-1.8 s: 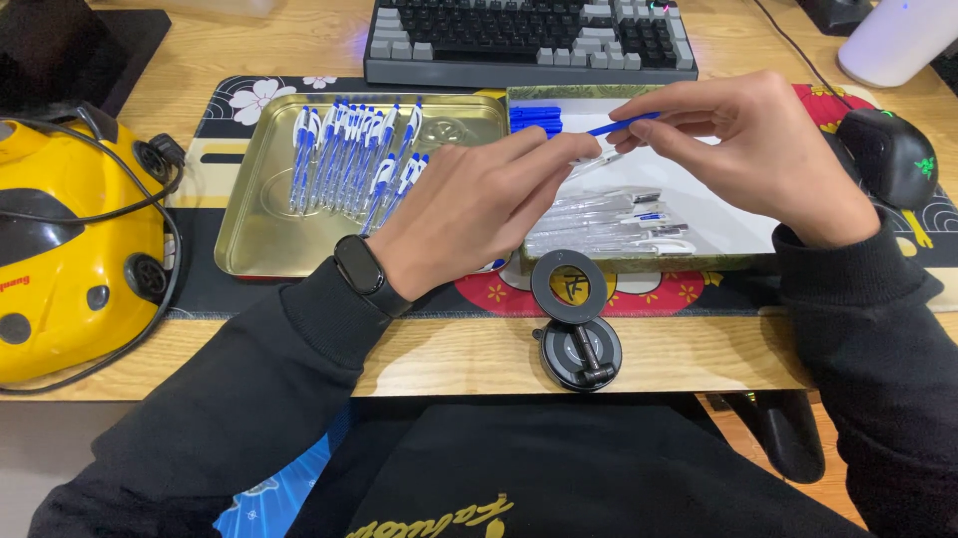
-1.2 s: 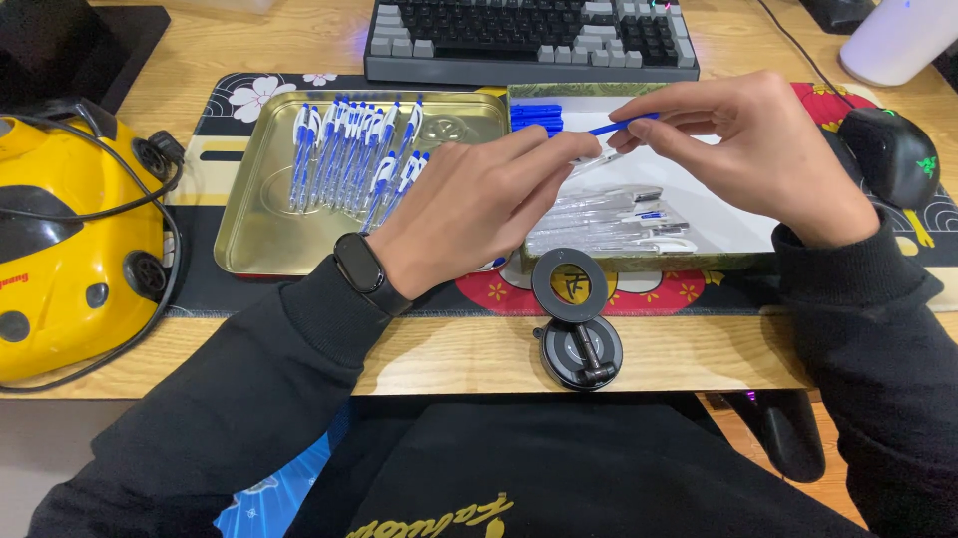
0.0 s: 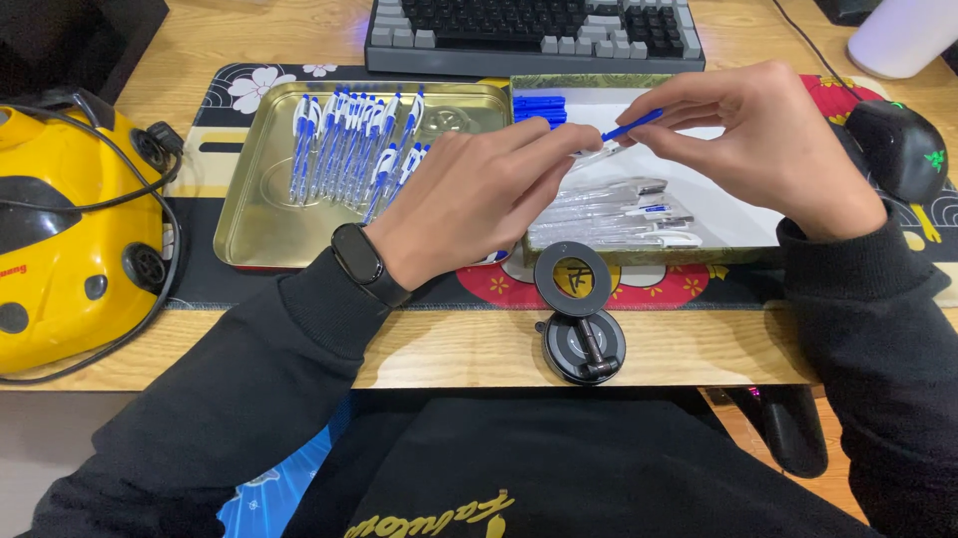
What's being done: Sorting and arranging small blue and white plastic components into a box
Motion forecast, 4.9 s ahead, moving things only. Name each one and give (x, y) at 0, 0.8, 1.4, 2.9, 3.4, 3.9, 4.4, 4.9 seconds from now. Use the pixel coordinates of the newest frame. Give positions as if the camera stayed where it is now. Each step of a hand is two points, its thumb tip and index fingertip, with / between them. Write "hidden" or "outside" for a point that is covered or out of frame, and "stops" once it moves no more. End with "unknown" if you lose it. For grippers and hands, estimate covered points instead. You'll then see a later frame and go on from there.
blue plastic pen plunger: (632, 124) (586, 139) hidden hidden hidden hidden (606, 118) (606, 118)
blue ink refill: hidden hidden hidden hidden hidden hidden (628, 111) (707, 161)
left hand: (560, 160)/(590, 139) (550, 145)/(575, 127) (546, 145)/(572, 132) (542, 148)/(567, 132) (509, 142)/(534, 148) (528, 140)/(551, 147) (506, 137)/(554, 126) (506, 137)/(550, 129)
right hand: (635, 134)/(619, 128) (615, 129)/(600, 129) (542, 86)/(548, 87) (568, 106)/(556, 110) (567, 179)/(555, 162) (566, 170)/(554, 164) (646, 123)/(633, 121) (755, 148)/(742, 154)

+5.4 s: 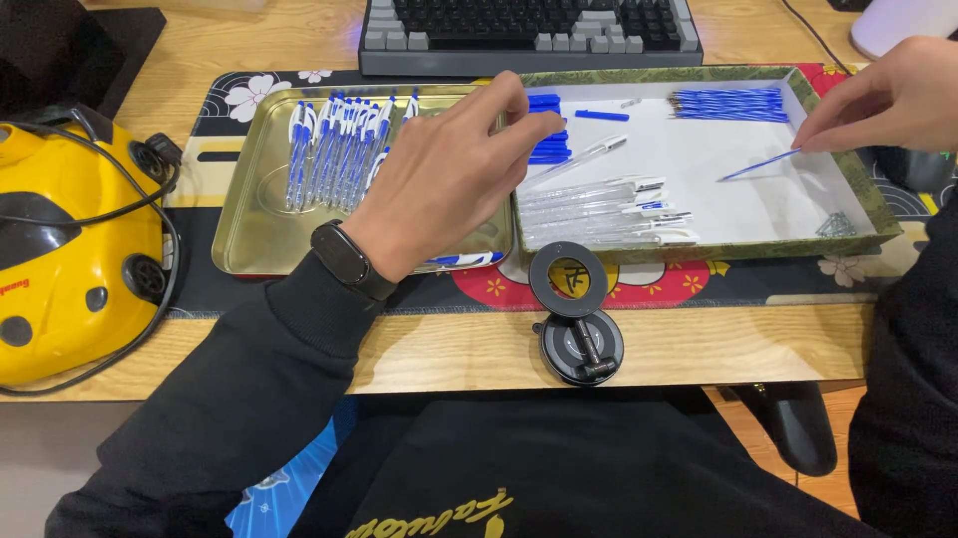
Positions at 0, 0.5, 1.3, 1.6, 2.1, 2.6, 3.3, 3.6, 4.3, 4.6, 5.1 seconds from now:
blue ink refill: (759, 164) (718, 135) hidden hidden (726, 130) (726, 130) (726, 130) (726, 130) (742, 137) (743, 130) (739, 116)
small metal spring: (630, 103) (630, 103) (630, 103) (630, 103) (630, 103) (637, 107) hidden hidden (793, 170) stops
right hand: (801, 148)/(802, 153) (739, 154)/(750, 154) (750, 109)/(747, 118) (744, 112)/(750, 129) (689, 92)/(674, 90) (650, 111)/(642, 115) (822, 205)/(811, 214) (821, 215)/(812, 222) (747, 144)/(746, 146) (743, 133)/(738, 126) (748, 118)/(751, 124)

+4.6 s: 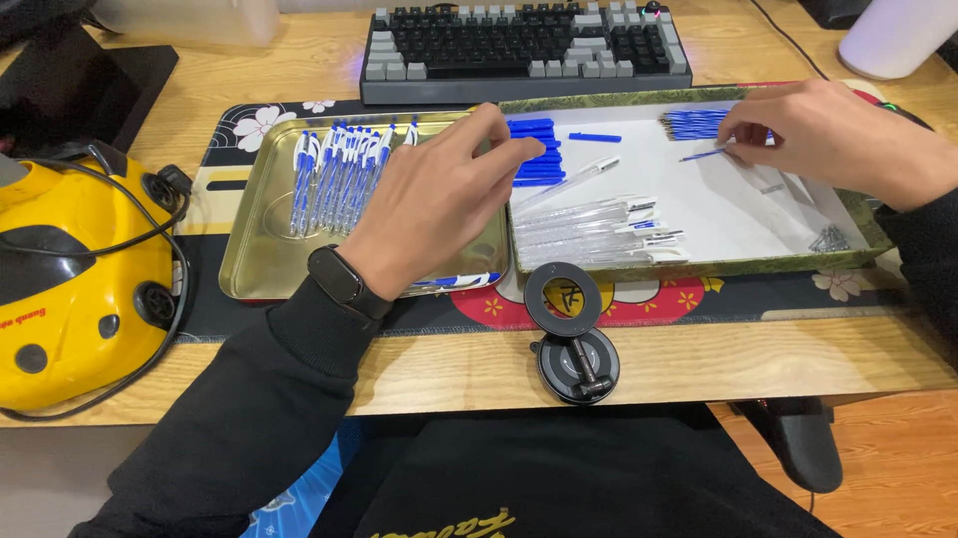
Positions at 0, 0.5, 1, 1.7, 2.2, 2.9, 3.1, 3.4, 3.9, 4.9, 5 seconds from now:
blue plastic pen plunger: (594, 138) (594, 138) (594, 138) (594, 138) (594, 138) (594, 138) (590, 141) (593, 142) (538, 121) hidden hidden
small metal spring: (772, 188) (772, 188) (735, 172) (792, 241) (803, 242) stops
left hand: (499, 162)/(527, 147) (501, 162)/(529, 147) (499, 161)/(527, 146) (499, 158)/(523, 146) (502, 161)/(527, 146) (494, 159)/(515, 144) (493, 154)/(517, 137) (484, 142)/(505, 126) (483, 144)/(503, 126) (502, 162)/(532, 144) (504, 174)/(541, 157)
right hand: (734, 148)/(730, 141) (739, 133)/(742, 139) (744, 175)/(743, 174) (802, 242)/(804, 250) (787, 213)/(777, 215) (608, 124)/(612, 127) (603, 135)/(607, 131) (604, 149)/(607, 145) (578, 125)/(577, 123) (548, 148)/(537, 143) (553, 160)/(540, 165)

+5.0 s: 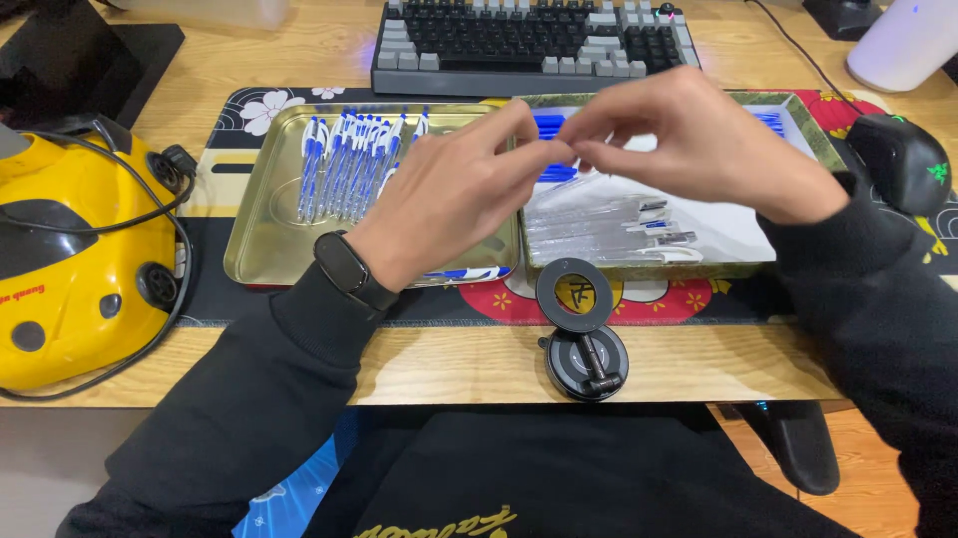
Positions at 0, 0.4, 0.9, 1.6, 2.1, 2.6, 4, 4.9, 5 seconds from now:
clear pen barrel: (576, 182) (576, 182) (576, 182) (576, 182) (576, 182) (576, 182) (582, 182) (593, 199) (597, 200)
small metal spring: hidden hidden hidden (729, 120) (802, 235) (765, 199) stops
left hand: (522, 165)/(561, 148) (525, 174)/(574, 159) (535, 168)/(567, 162) (506, 165)/(551, 157) (511, 167)/(560, 157) (565, 189)/(597, 123) (540, 157)/(574, 118) (531, 155)/(562, 130) (533, 156)/(559, 134)
right hand: (573, 152)/(559, 157) (571, 183)/(553, 186) (569, 192)/(559, 192) (738, 119)/(732, 123) (824, 230)/(804, 239) (745, 169)/(720, 163) (651, 186)/(628, 183) (642, 187)/(628, 186) (690, 158)/(672, 162)

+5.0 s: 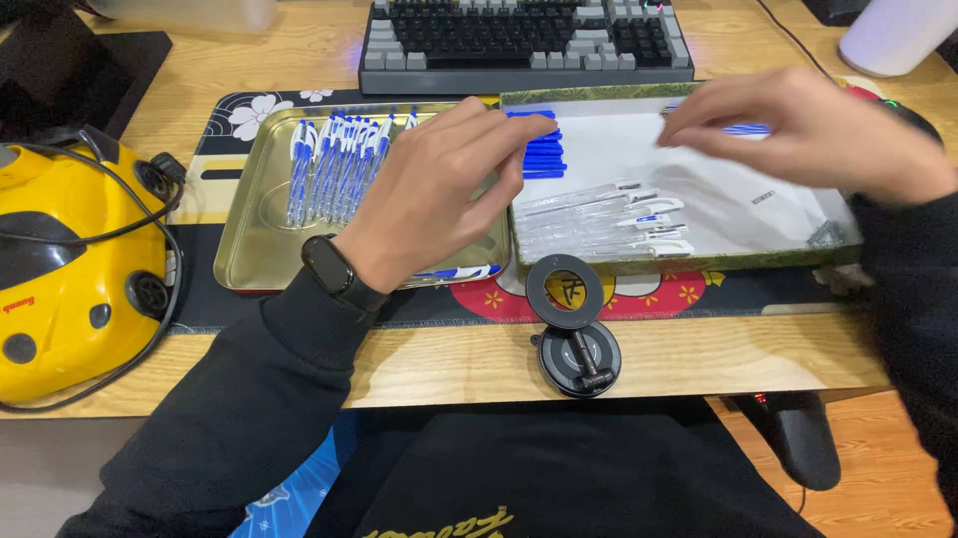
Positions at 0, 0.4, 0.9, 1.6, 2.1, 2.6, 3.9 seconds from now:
small metal spring: (762, 197) (762, 197) (762, 197) (728, 162) (716, 183) (785, 234) hidden
left hand: (519, 150)/(544, 127) (516, 152)/(545, 126) (516, 150)/(545, 125) (510, 152)/(540, 139) (506, 156)/(536, 140) (506, 162)/(535, 144) (479, 190)/(457, 182)
right hand: (679, 147)/(663, 152) (765, 176)/(750, 153) (742, 156)/(731, 148) (749, 167)/(733, 156) (720, 186)/(722, 185) (793, 240)/(786, 240) (560, 202)/(537, 189)

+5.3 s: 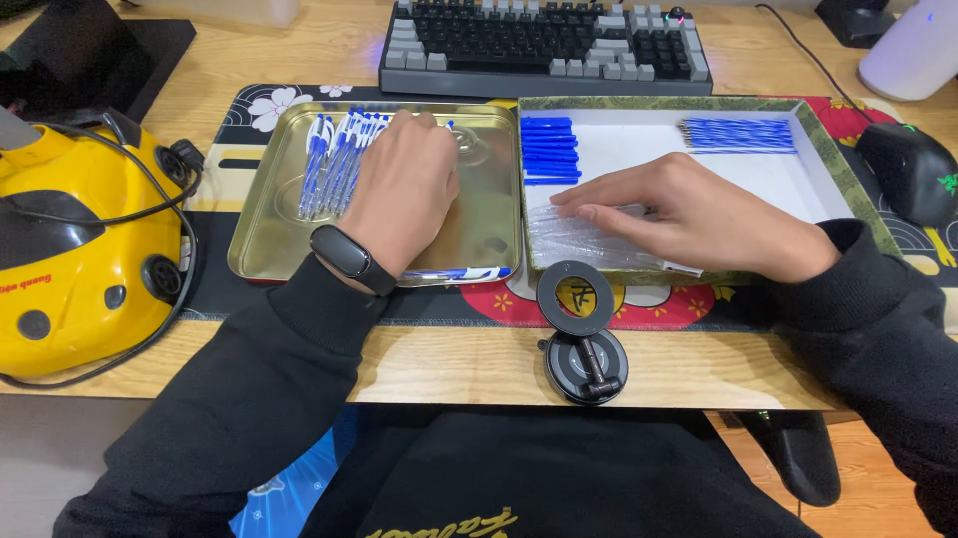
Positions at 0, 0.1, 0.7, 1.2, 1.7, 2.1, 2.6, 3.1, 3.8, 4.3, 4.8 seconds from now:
blue and white retractable pen: hidden hidden (451, 177) (529, 177) (551, 141) (537, 154) (536, 158) (540, 161) (573, 148) (582, 154) (567, 153)
left hand: (425, 164)/(425, 181) (427, 168)/(424, 186) (462, 176)/(435, 187) (567, 177)/(587, 127) (562, 156)/(568, 142) (553, 157)/(543, 162) (540, 162)/(562, 147) (548, 168)/(568, 145) (557, 153)/(578, 136) (520, 181)/(623, 133) (529, 154)/(608, 121)
right hand: (584, 218)/(550, 209) (584, 215)/(553, 209) (591, 205)/(560, 201) (571, 197)/(566, 166) (625, 121)/(606, 136) (653, 101)/(620, 128) (589, 186)/(565, 200) (551, 220)/(542, 212) (644, 85)/(649, 174) (631, 104)/(679, 195) (642, 103)/(658, 165)

